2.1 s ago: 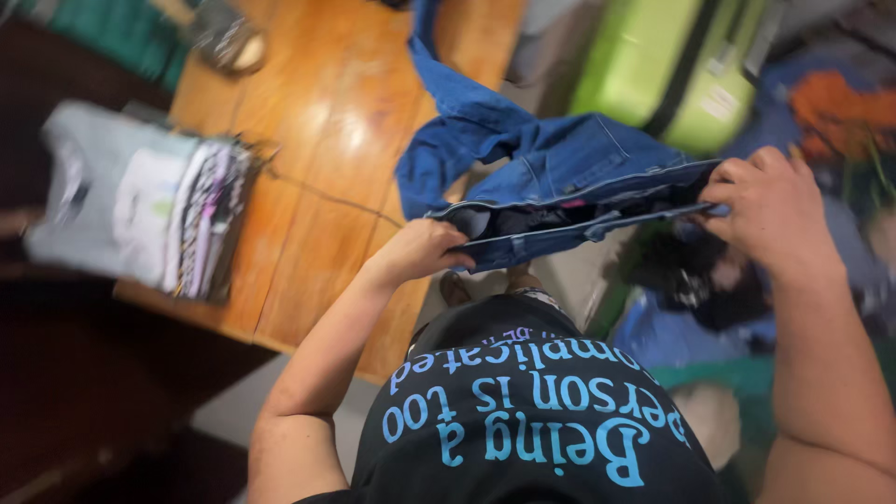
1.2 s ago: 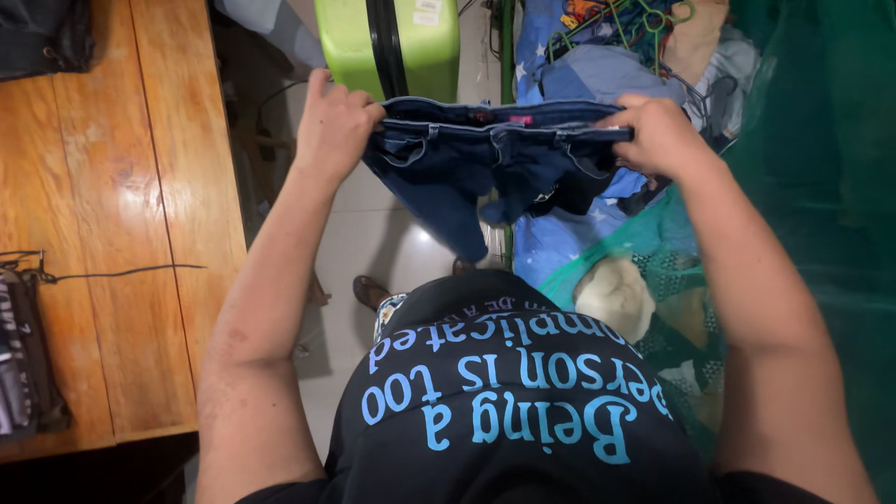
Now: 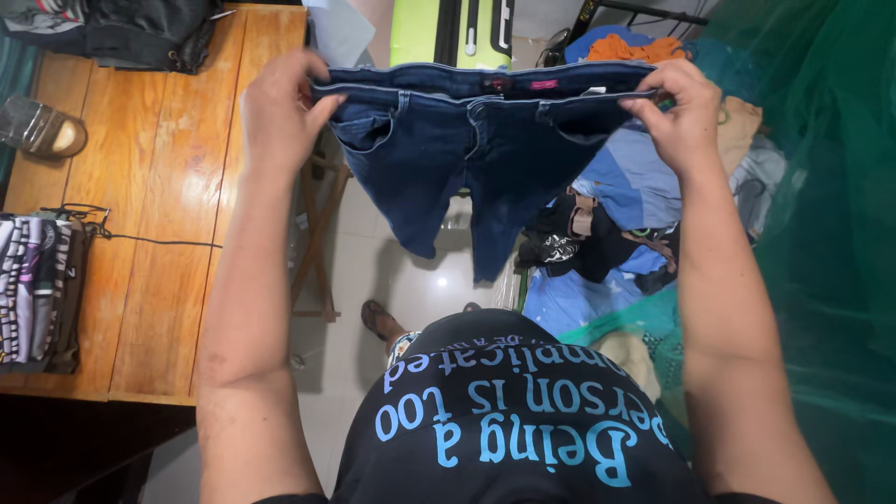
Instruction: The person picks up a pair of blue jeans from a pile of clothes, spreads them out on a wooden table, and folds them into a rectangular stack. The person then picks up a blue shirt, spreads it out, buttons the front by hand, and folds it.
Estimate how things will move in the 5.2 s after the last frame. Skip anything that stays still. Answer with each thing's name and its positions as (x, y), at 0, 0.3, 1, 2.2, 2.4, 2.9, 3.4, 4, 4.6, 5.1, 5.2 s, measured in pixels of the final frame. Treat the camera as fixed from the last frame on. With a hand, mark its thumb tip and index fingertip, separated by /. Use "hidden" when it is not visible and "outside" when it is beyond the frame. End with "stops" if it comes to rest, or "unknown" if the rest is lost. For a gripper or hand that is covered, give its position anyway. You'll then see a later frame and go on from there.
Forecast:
blue jeans: (476, 147) (487, 144) (536, 139) (521, 189) (538, 184) (488, 242) (455, 302) (343, 352) (376, 275) (396, 257) (399, 262)
left hand: (342, 100)/(320, 78) (343, 81)/(317, 76) (397, 79)/(392, 66) (475, 201)/(443, 171) (491, 169)/(461, 155) (476, 262)/(448, 208) (435, 358)/(430, 349) (288, 438)/(272, 443) (399, 249)/(375, 226) (365, 220)/(360, 223) (360, 209)/(365, 222)
right hand: (627, 102)/(643, 94) (653, 80)/(678, 53) (733, 63)/(757, 57) (577, 140)/(596, 129) (585, 124)/(608, 101) (489, 228)/(511, 181) (404, 293)/(414, 252) (338, 209)/(349, 192) (445, 109)/(433, 83) (433, 106)/(433, 64) (435, 108)/(440, 71)

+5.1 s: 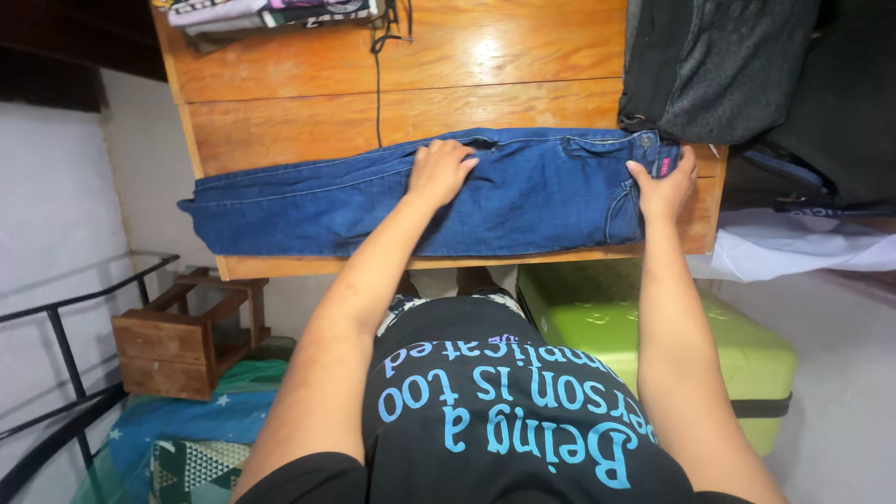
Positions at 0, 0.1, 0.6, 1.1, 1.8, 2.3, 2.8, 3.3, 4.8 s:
blue jeans: (448, 203) (444, 206) (440, 203) (441, 195) (471, 188) (486, 193) (493, 193) (489, 187) (480, 191)
left hand: (473, 161)/(467, 152) (482, 146)/(470, 153) (483, 154)/(471, 161) (466, 166)/(460, 131) (373, 183)/(366, 169) (376, 185)/(368, 174) (303, 181)/(292, 173) (218, 172)/(210, 169) (199, 195)/(189, 198)
right hand: (629, 165)/(680, 145) (627, 168)/(673, 154) (632, 181)/(645, 171) (662, 177)/(693, 174) (532, 151)/(514, 134) (547, 163)/(550, 153) (569, 148)/(571, 143) (585, 131)/(580, 130) (498, 202)/(539, 169)

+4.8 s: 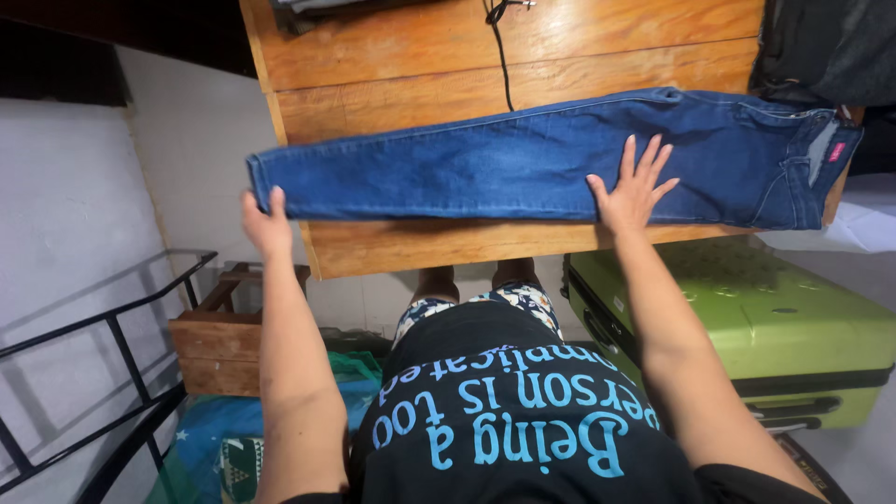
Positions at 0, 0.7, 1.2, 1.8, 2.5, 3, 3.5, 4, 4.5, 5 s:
blue jeans: (574, 165) (536, 158) (559, 160) (569, 162) (565, 154) (593, 164) (592, 163) (634, 175) (599, 176) (606, 166)
left hand: (279, 190)/(268, 195) (261, 185)/(262, 191) (255, 172)/(228, 167) (458, 164)/(469, 140) (570, 204)/(618, 130) (606, 223)/(638, 136) (603, 213)/(640, 180) (719, 224)/(746, 162) (772, 155)/(810, 120) (786, 159)/(835, 125)
right hand: (588, 176)/(635, 137) (516, 199)/(546, 144) (505, 221)/(516, 170) (732, 215)/(765, 210) (770, 159)/(765, 147) (790, 183)/(831, 173) (799, 187)/(798, 163) (797, 156)/(786, 134) (646, 177)/(650, 153) (635, 190)/(643, 139)

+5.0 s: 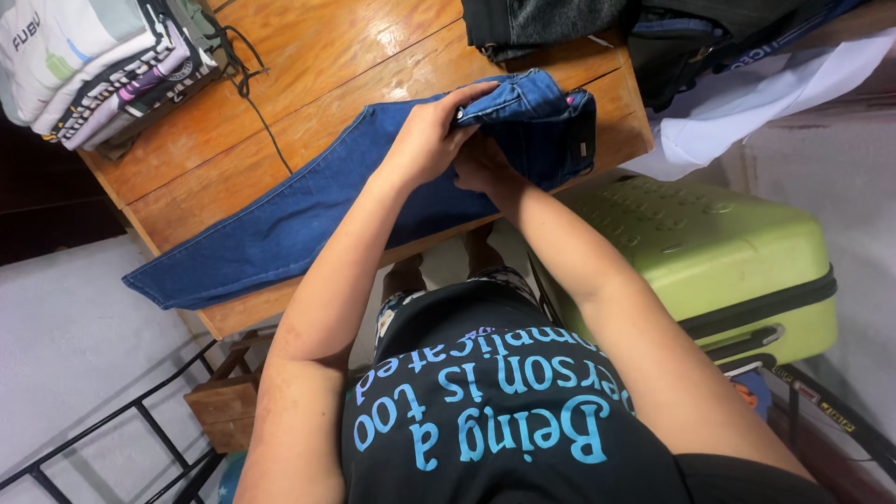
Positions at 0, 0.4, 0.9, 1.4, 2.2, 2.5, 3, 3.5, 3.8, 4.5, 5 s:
blue jeans: (357, 185) (372, 181) (391, 191) (394, 190) (387, 208) (411, 185) (311, 212) (311, 221) (319, 220) (276, 201) (349, 192)
left hand: (476, 125)/(491, 76) (498, 148)/(509, 106) (563, 209)/(561, 156) (473, 196)/(464, 134) (403, 226)/(373, 187) (386, 211)/(375, 167) (201, 247)/(219, 232) (207, 267)/(191, 269) (214, 264)/(160, 266) (128, 279)/(98, 275) (219, 279)/(207, 264)
right hand: (459, 180)/(442, 130) (577, 159)/(586, 124) (614, 144)/(605, 145) (506, 175)/(507, 128) (593, 157)/(586, 144) (501, 159)/(502, 109) (251, 258)/(243, 212) (348, 218)/(351, 179) (375, 176)/(391, 165) (370, 194)/(349, 188) (457, 218)/(463, 207)

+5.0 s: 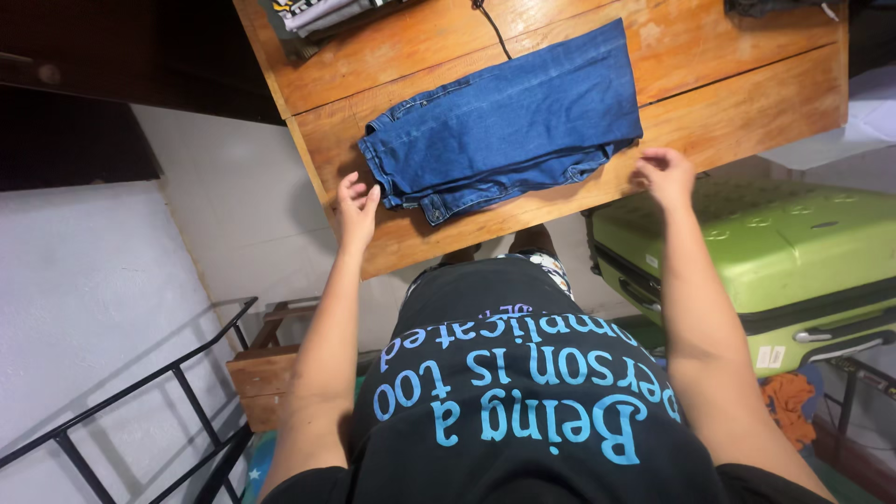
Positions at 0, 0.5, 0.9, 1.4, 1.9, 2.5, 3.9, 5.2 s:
blue jeans: (511, 126) (506, 130) (502, 129) (509, 128) (555, 102) (487, 111) (511, 126) (536, 120)
left hand: (377, 191)/(358, 175) (408, 179)/(367, 174) (387, 176)/(372, 186) (398, 174)/(372, 158) (364, 164)/(330, 158) (452, 182)/(444, 162) (485, 211)/(477, 164) (398, 226)/(410, 209)
right hand: (638, 161)/(644, 151) (549, 179)/(557, 150) (428, 220)/(407, 163) (445, 138)/(442, 138) outside (809, 38)/(814, 33) (673, 56)/(671, 33) (586, 177)/(583, 163)

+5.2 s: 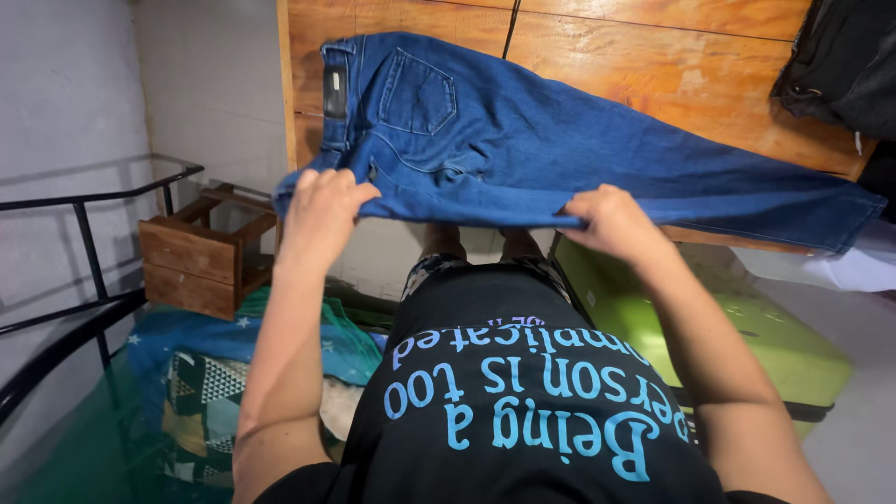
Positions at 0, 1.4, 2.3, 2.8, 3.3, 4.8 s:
blue jeans: (546, 154) (566, 172) (559, 158) (560, 164) (572, 173) (586, 139)
left hand: (356, 204)/(375, 193) (409, 100)/(390, 56) (319, 58)/(278, 27) (530, 221)/(568, 191) (554, 209)/(616, 156) (600, 165)/(604, 91)
right hand: (565, 235)/(569, 221) (603, 142)/(615, 123) (480, 146)/(500, 94) (611, 200)/(647, 172) (606, 209)/(632, 169) (712, 193)/(749, 150)

